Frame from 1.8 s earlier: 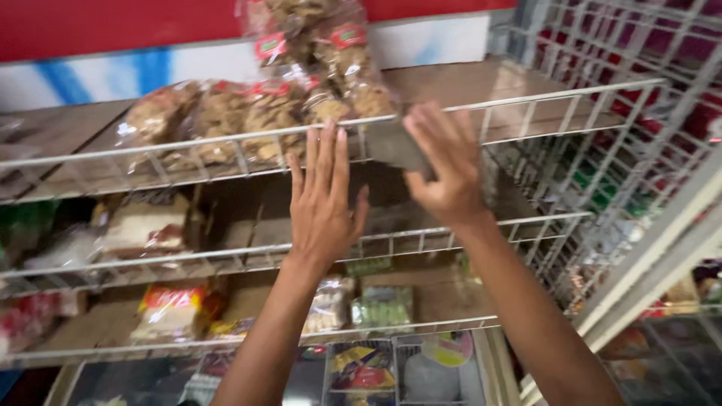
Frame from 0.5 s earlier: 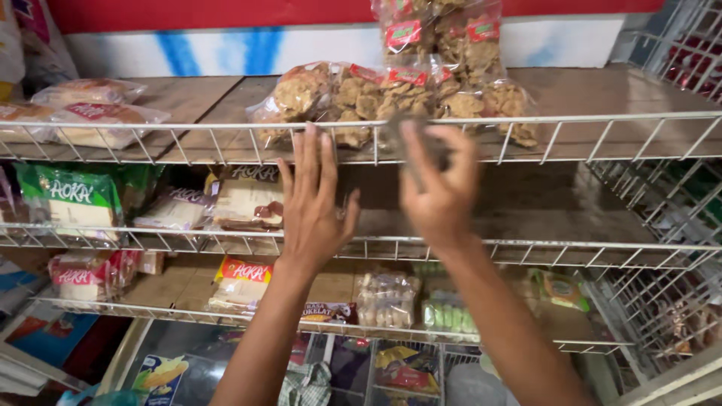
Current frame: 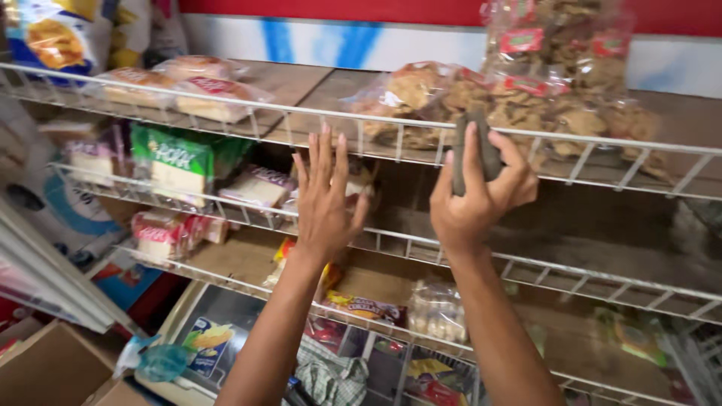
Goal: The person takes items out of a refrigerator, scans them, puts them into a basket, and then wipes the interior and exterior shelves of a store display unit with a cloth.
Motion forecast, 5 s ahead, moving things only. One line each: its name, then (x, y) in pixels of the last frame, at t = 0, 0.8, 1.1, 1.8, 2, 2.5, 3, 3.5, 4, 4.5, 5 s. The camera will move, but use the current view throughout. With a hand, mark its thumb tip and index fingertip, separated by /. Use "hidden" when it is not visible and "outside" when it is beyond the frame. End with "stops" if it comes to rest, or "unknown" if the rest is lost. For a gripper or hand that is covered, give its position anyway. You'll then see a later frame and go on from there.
grey-green wiping cloth: (475, 152) (386, 151) (328, 125) (362, 151) (331, 190) (356, 348) (356, 331) (366, 337) (370, 327) (382, 326) (424, 356)
left hand: (365, 191)/(337, 138) (307, 151)/(292, 105) (307, 151)/(290, 118) (292, 155)/(271, 109) (286, 189)/(271, 156) (305, 329)/(298, 322) (310, 307)/(302, 307) (332, 312)/(336, 316) (348, 310)/(350, 317) (346, 313)/(346, 319) (394, 325)/(395, 330)
right hand: (446, 157)/(466, 126) (347, 175)/(327, 150) (314, 148)/(289, 115) (335, 174)/(298, 150) (366, 201)/(321, 186) (353, 355)/(350, 336) (350, 343)/(344, 335) (373, 346)/(364, 339) (377, 346)/(370, 337) (385, 342)/(386, 337) (431, 363)/(435, 352)

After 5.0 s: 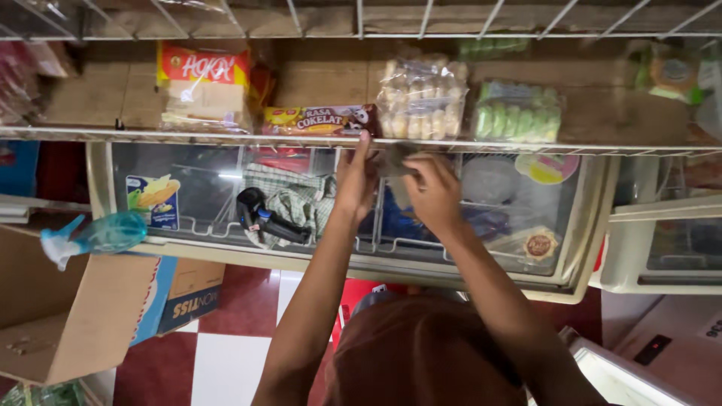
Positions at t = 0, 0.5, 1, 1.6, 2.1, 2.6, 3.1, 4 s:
grey-green wiping cloth: (403, 167) (495, 166) (509, 162) (568, 165) (619, 166) (674, 166) (670, 175) (619, 160)
left hand: (359, 136)/(363, 138) (364, 139)/(372, 145) (389, 141)/(396, 140) (440, 147)/(443, 143) (491, 152)/(483, 150) (546, 149)/(536, 149) (553, 144)/(541, 143) (550, 145)/(542, 149)
right hand: (412, 172)/(416, 161) (504, 174)/(509, 162) (511, 165)/(523, 159) (578, 168)/(600, 167) (621, 170)/(637, 170) (672, 171)/(683, 185) (676, 172)/(681, 190) (610, 157)/(613, 162)

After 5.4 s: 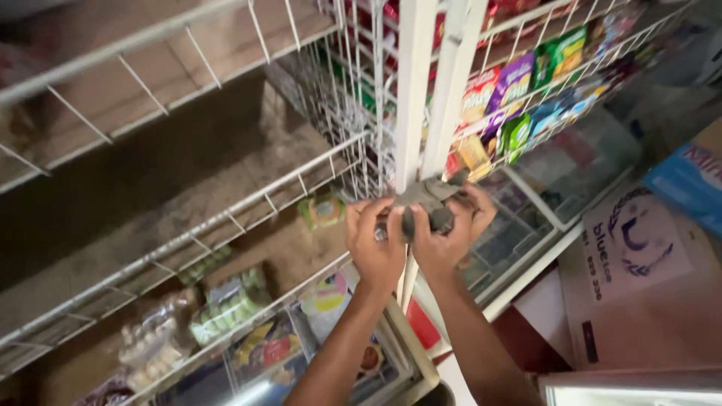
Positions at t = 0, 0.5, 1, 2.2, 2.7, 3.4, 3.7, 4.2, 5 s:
grey-green wiping cloth: (426, 203) outside outside (413, 247) (409, 283) (422, 213) (424, 165) (412, 273) outside
left hand: (396, 209)/(391, 198) outside outside (403, 255)/(395, 249) (401, 285)/(388, 277) (406, 220)/(393, 220) (414, 177)/(393, 176) (404, 280)/(394, 279) outside
right hand: (417, 202)/(444, 197) outside outside (415, 253)/(436, 242) (410, 287)/(426, 280) (423, 215)/(450, 200) (433, 168)/(470, 145) (411, 277)/(429, 269) outside

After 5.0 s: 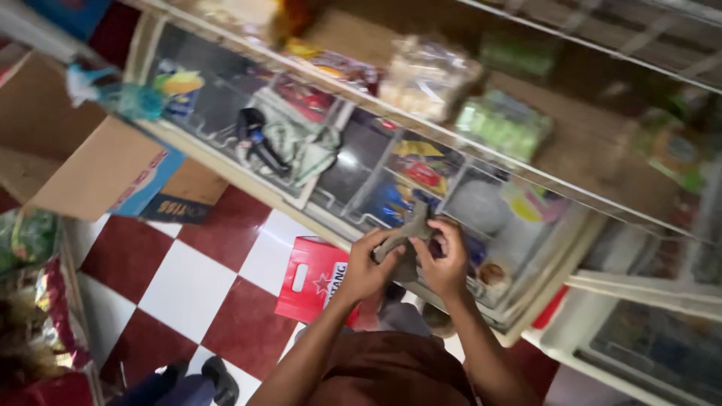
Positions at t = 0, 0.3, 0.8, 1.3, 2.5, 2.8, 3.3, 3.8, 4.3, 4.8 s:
grey-green wiping cloth: (406, 237) (324, 244) (245, 241) (225, 229) (227, 53) (187, 30) outside outside outside outside
left hand: (403, 251)/(402, 233) (313, 235)/(322, 227) (245, 237)/(239, 224) (206, 209)/(209, 209) (140, 31)/outside (147, 30)/outside (85, 0)/outside outside outside outside
right hand: (414, 239)/(429, 223) (336, 241)/(349, 226) (250, 255)/(265, 229) (235, 239)/(252, 220) (223, 49)/(238, 54) (180, 28)/(192, 29) (144, 6)/outside outside outside outside

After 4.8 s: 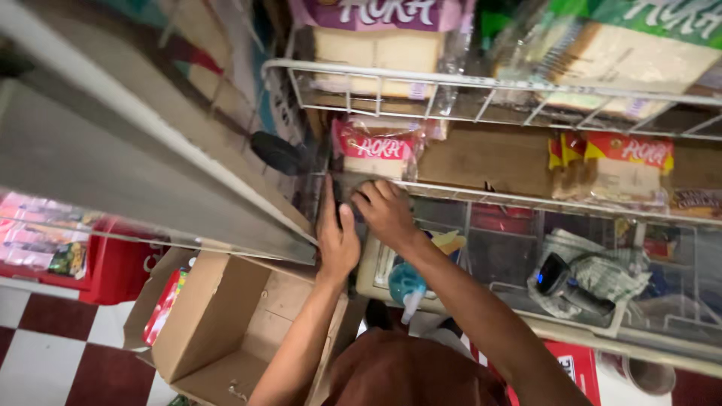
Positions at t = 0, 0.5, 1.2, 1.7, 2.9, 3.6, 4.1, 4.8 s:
grey-green wiping cloth: (359, 192) (499, 207) (577, 228) (650, 251) (549, 226) (683, 152) (629, 143) (491, 99)
left hand: (344, 206)/(331, 179) (426, 220)/(426, 188) (524, 234)/(529, 200) (595, 246)/(612, 216) (564, 232)/(568, 202) (559, 161)/(560, 96) (536, 173)/(557, 102) (404, 148)/(351, 96)
right hand: (365, 207)/(358, 194) (500, 222)/(514, 208) (588, 221)/(611, 222) (654, 247)/(676, 246) (546, 237)/(560, 223) (691, 150)/outside (622, 133)/(666, 123) (471, 124)/(492, 97)

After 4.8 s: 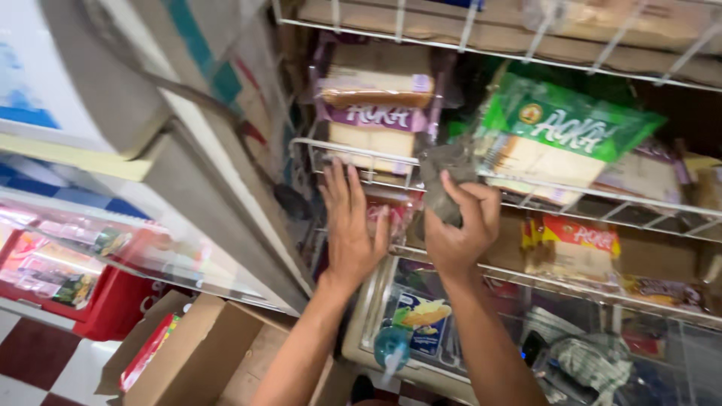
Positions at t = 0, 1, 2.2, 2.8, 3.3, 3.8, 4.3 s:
grey-green wiping cloth: (447, 178) (373, 171) (664, 236) outside outside (684, 4) outside
left hand: (385, 209)/(348, 166) (367, 231)/(354, 200) (502, 223)/(497, 174) (638, 112)/outside (631, 110)/(665, 2) (537, 110)/(529, 0) (377, 94)/(305, 11)
right hand: (434, 195)/(445, 176) (380, 207)/(368, 169) (690, 242)/(711, 230) outside outside (648, 48)/outside (419, 22)/outside

